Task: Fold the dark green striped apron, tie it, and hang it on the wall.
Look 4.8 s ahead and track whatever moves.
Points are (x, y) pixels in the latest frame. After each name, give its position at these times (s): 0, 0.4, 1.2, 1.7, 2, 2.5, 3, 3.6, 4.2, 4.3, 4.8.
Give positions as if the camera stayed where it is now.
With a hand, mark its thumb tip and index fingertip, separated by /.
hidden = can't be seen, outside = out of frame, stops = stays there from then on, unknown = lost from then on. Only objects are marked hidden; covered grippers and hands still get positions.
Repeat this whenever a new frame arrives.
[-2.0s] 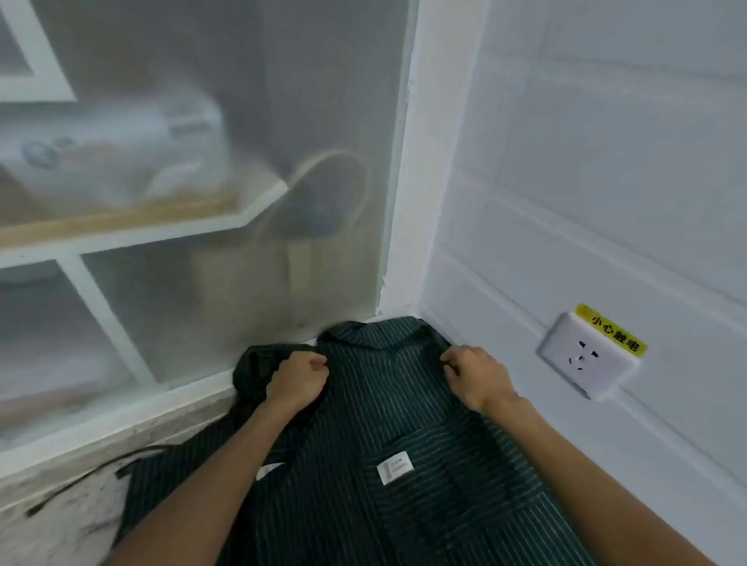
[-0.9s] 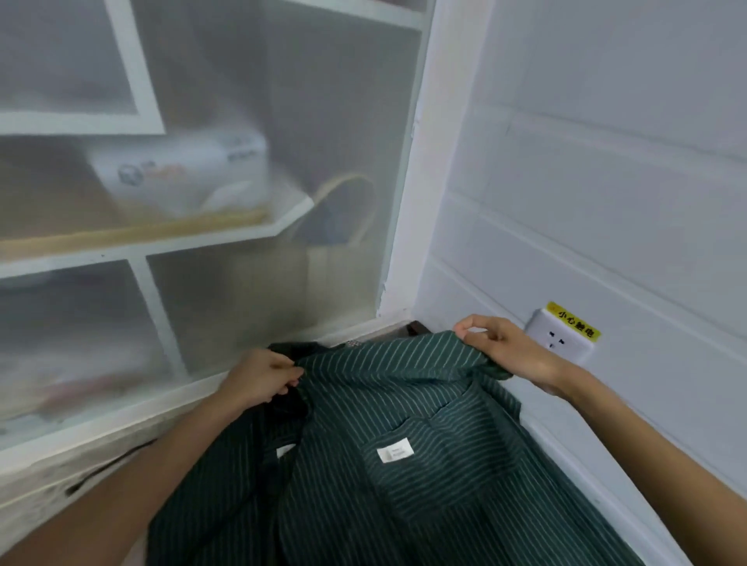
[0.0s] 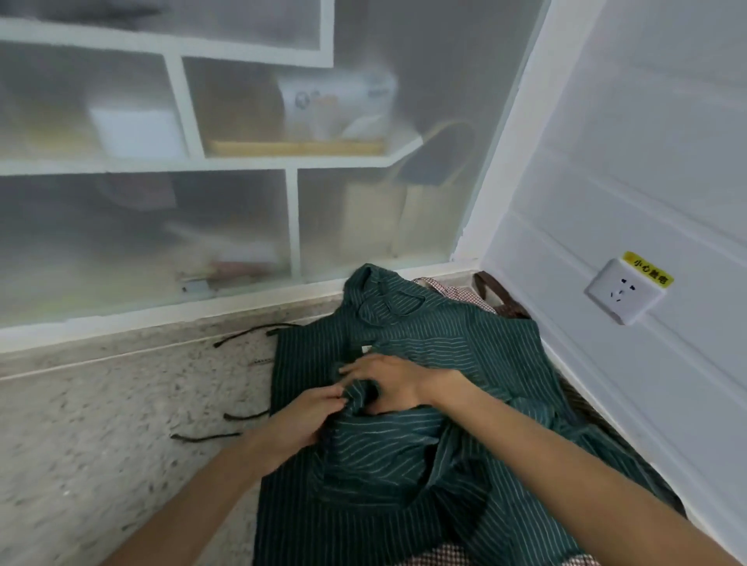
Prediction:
dark green striped apron: (449, 467) (437, 411) outside hidden outside (64, 449) (82, 506) (30, 529) outside outside outside
left hand: (345, 403)/(361, 405) (333, 341)/(332, 336) outside unknown
right hand: (360, 408)/(334, 377) (416, 274)/(403, 267) unknown

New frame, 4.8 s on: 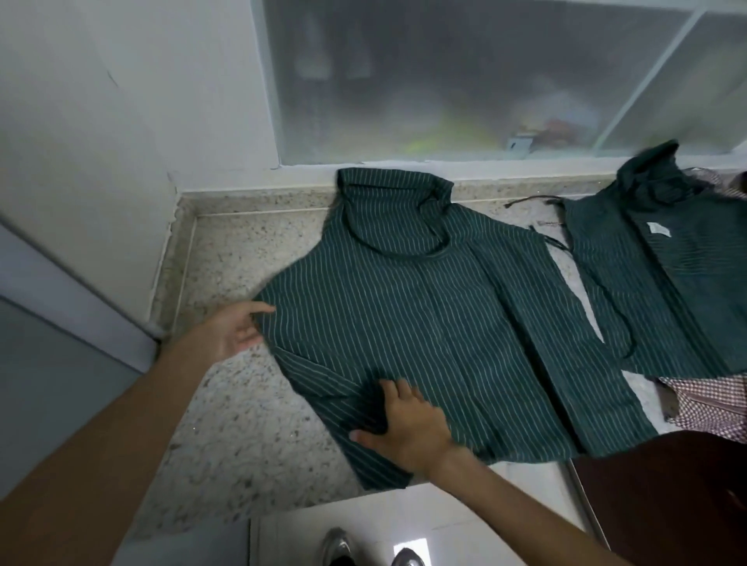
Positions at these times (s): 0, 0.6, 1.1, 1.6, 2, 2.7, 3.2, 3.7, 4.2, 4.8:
dark green striped apron: (438, 333) (439, 328) (432, 326) (400, 335) (454, 346) (487, 361) (489, 373) (501, 390) (480, 349) (477, 325)
left hand: (278, 313)/(273, 310) (269, 262)/(274, 260) (264, 280)/(268, 271) (219, 217)/(229, 226) (383, 191)/(381, 189) (473, 362)/(445, 321) (426, 382)/(397, 381) (439, 429)/(401, 418) (421, 296)/(407, 273) (447, 317)/(431, 273)
right hand: (356, 428)/(378, 387) (337, 380)/(347, 369) (373, 413)/(383, 381) (253, 352)/(244, 348) (537, 368)/(528, 365) (563, 401)/(575, 404) (594, 466)/(608, 461) (609, 492)/(641, 519) (526, 285)/(534, 274) (549, 288)/(536, 282)

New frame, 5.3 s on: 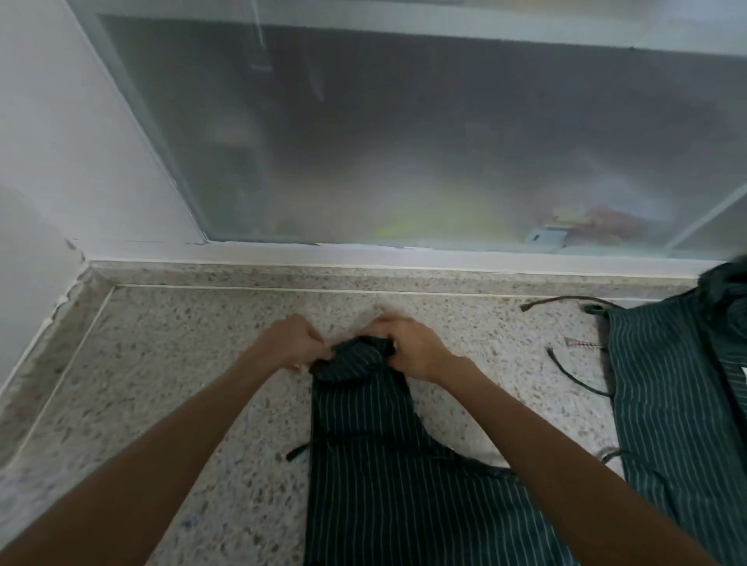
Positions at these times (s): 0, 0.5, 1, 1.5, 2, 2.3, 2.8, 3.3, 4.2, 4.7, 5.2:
dark green striped apron: (391, 496) (391, 474) (390, 507) (393, 511) (386, 464) (376, 470) (377, 478) (388, 471) (388, 466) (422, 524) (418, 470)
left hand: (340, 350)/(325, 350) (369, 352)/(362, 334) (308, 394)/(305, 405) (308, 377)/(311, 367) (330, 313)/(313, 327) (344, 356)/(353, 331) (327, 360)/(320, 354) (318, 336)/(309, 306) (351, 278)/(353, 271) (358, 302)/(367, 287) (363, 263)/(381, 253)
right hand: (381, 357)/(356, 333) (406, 329)/(404, 353) (368, 379)/(383, 399) (375, 324)/(371, 335) (380, 325)/(395, 345) (379, 343)/(383, 372) (381, 281)/(384, 286) (469, 277)/(471, 259) (381, 400)/(385, 382) (584, 438)/(583, 419) (403, 356)/(411, 337)

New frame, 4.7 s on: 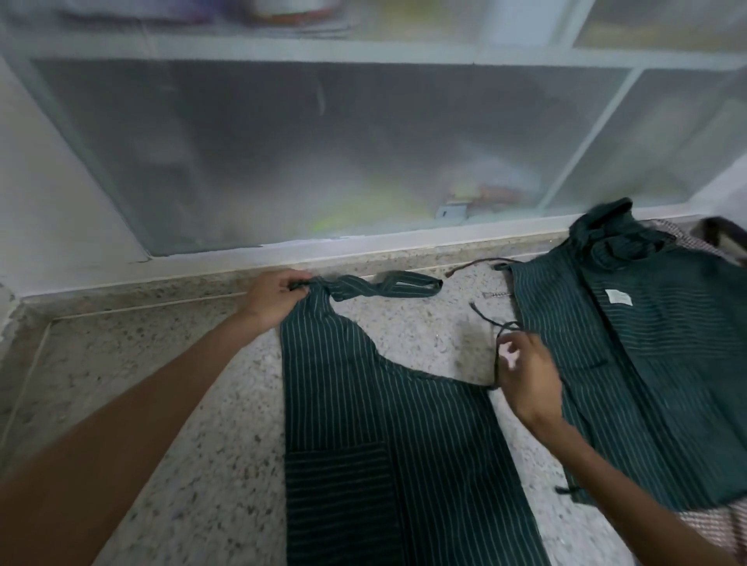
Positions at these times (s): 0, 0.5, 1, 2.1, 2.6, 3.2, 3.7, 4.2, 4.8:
dark green striped apron: (391, 455) (382, 416) (382, 416) (390, 479) (384, 563) (388, 396) (381, 405) (391, 412) (388, 423)
left hand: (306, 287)/(312, 274) (305, 252)/(318, 241) (301, 308)/(315, 289) (329, 555)/(303, 521) outside (332, 467)/(318, 418) (307, 543)/(292, 440) (268, 490)/(264, 462) (312, 552)/(321, 482)
right hand: (501, 359)/(499, 345) (354, 328)/(358, 313) (417, 266)/(412, 267) (379, 532)/(386, 531) outside (380, 420)/(384, 421) (351, 456)/(344, 467) (344, 531)/(347, 529) outside

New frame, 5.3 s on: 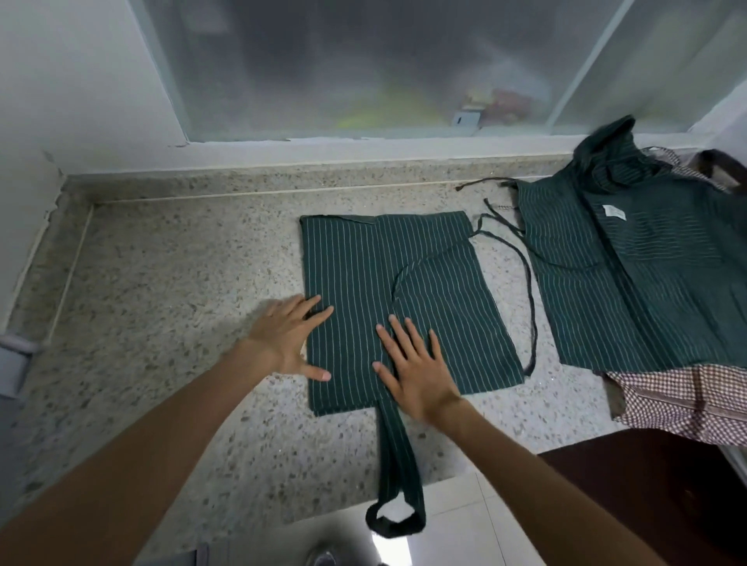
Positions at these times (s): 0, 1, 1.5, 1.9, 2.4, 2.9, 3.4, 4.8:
dark green striped apron: (403, 309) (403, 309) (378, 307) (373, 304) (392, 316) (391, 337) (387, 333) (358, 271)
left hand: (332, 375)/(332, 305) (342, 236)/(324, 218) (289, 236)/(288, 208) (282, 228)/(282, 216) (270, 292)/(287, 271) (309, 386)/(316, 383) (346, 329)/(332, 290) (289, 235)/(290, 237)
right hand: (378, 364)/(381, 322) (491, 230)/(491, 216) (428, 218)/(412, 194) (421, 216)/(417, 208) (494, 259)/(478, 259) (501, 363)/(482, 346) (416, 309)/(418, 278) (319, 298)/(332, 313)

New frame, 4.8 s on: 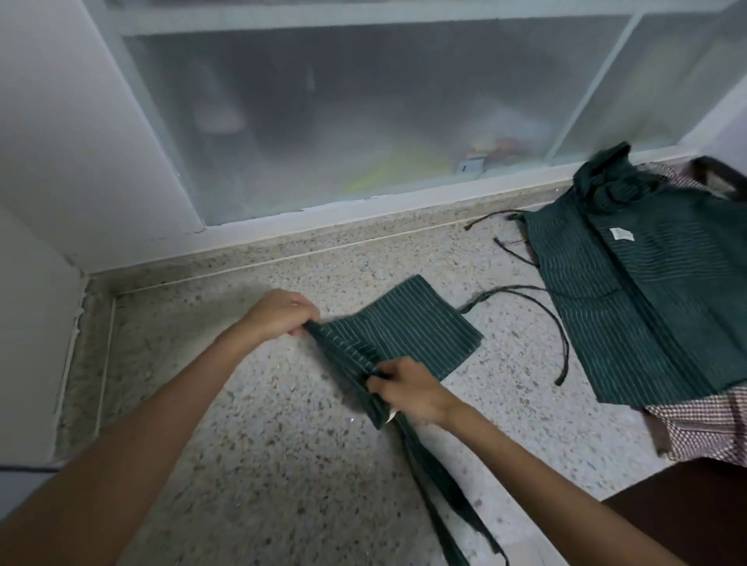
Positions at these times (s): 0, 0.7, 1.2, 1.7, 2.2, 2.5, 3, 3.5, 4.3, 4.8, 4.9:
dark green striped apron: (394, 344) (425, 330) (406, 332) (406, 339) (417, 346) (415, 360) (418, 366) (420, 367) (437, 376) (440, 347) (438, 344)
left hand: (322, 315)/(321, 315) (402, 300)/(393, 291) (394, 305)/(378, 298) (379, 336)/(361, 302) (362, 337)/(382, 328) (366, 365)/(388, 358) (390, 393)/(393, 368) (397, 393)/(397, 385) (406, 403)/(433, 365) (426, 339)/(419, 350) (425, 337)/(420, 351)
right hand: (363, 381)/(379, 397) (459, 317)/(460, 299) (418, 331)/(417, 334) (430, 327)/(419, 274) (464, 321)/(444, 318) (472, 360)/(449, 350) (449, 387)/(446, 361) (465, 386)/(448, 382) (462, 447)/(451, 387) (452, 342)/(462, 322) (448, 337)/(456, 312)

